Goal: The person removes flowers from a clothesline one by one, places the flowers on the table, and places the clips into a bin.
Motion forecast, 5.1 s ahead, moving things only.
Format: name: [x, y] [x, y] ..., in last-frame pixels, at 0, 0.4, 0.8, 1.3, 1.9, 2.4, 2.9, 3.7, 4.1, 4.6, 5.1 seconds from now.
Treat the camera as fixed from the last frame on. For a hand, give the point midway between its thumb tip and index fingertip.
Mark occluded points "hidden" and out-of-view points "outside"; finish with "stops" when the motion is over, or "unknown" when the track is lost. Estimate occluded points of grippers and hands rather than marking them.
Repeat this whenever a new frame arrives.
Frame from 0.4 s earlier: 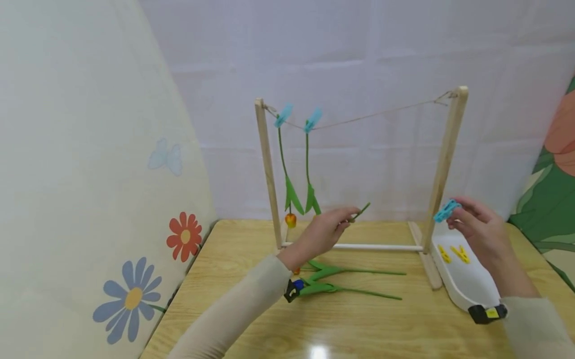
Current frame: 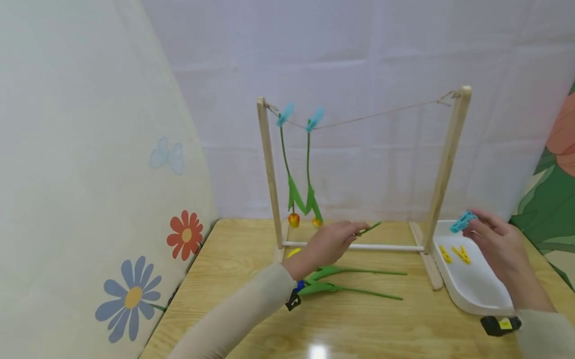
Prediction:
yellow tulip: [334, 242] [333, 252] [334, 258] [336, 263] [335, 265] [335, 267] [335, 271] [341, 273] stops
teal clothespin: [463, 222] [472, 229] [474, 235] [479, 242] [477, 251] [476, 257] [476, 267] [462, 277] stops
left hand: [343, 232] [348, 244] [352, 255] [354, 264] [355, 276] [357, 280] [355, 276] [348, 263] [338, 247] [322, 227] [310, 208]
right hand: [447, 216] [457, 225] [459, 230] [463, 235] [455, 244] [456, 247] [450, 253] [449, 260] [443, 243] [421, 216] [396, 191]

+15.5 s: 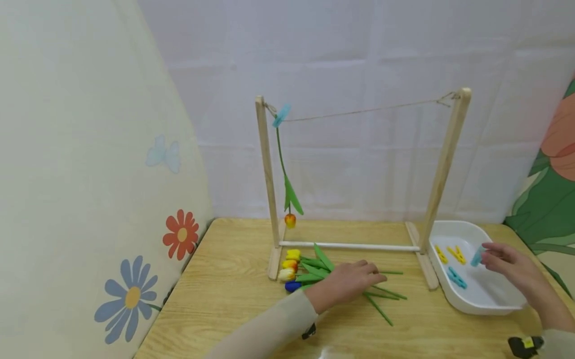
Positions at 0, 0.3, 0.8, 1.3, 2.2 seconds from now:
light blue clothespin: [478, 256] [461, 271] [461, 271] [461, 271] hidden
left hand: [358, 278] [356, 279] [337, 262] [305, 220] unknown
right hand: [460, 246] [459, 245] [448, 237] [427, 219] unknown

